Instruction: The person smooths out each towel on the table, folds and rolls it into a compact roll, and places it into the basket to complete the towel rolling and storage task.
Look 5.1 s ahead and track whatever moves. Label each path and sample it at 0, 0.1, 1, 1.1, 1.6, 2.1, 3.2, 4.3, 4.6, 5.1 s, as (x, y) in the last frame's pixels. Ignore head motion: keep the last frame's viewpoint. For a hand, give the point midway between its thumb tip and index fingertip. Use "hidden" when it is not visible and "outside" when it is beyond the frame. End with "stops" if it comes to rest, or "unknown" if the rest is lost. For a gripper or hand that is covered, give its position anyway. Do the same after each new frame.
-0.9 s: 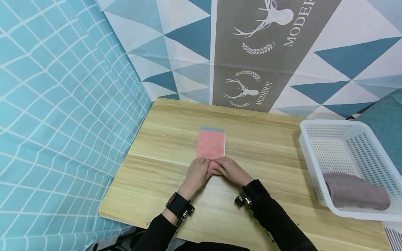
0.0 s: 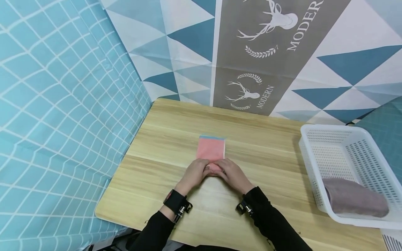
pink towel: (211, 154) (211, 155) (213, 159) (213, 159) (212, 164) (212, 165) (216, 169) (224, 168) (235, 164) (265, 154)
left hand: (210, 168) (209, 169) (208, 168) (208, 167) (206, 170) (207, 166) (206, 167) (219, 168) (227, 164) (256, 155)
right hand: (209, 169) (209, 168) (211, 166) (210, 168) (209, 168) (211, 164) (209, 167) (224, 169) (236, 166) (269, 152)

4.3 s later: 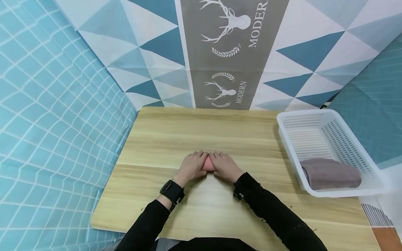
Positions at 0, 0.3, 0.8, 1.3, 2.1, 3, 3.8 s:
pink towel: (209, 163) (218, 158) (243, 146) (275, 141) (311, 148) (314, 157) (309, 156)
left hand: (203, 164) (211, 160) (235, 148) (268, 143) (306, 147) (305, 160) (304, 156)
right hand: (209, 164) (219, 160) (246, 143) (280, 139) (316, 147) (317, 154) (314, 155)

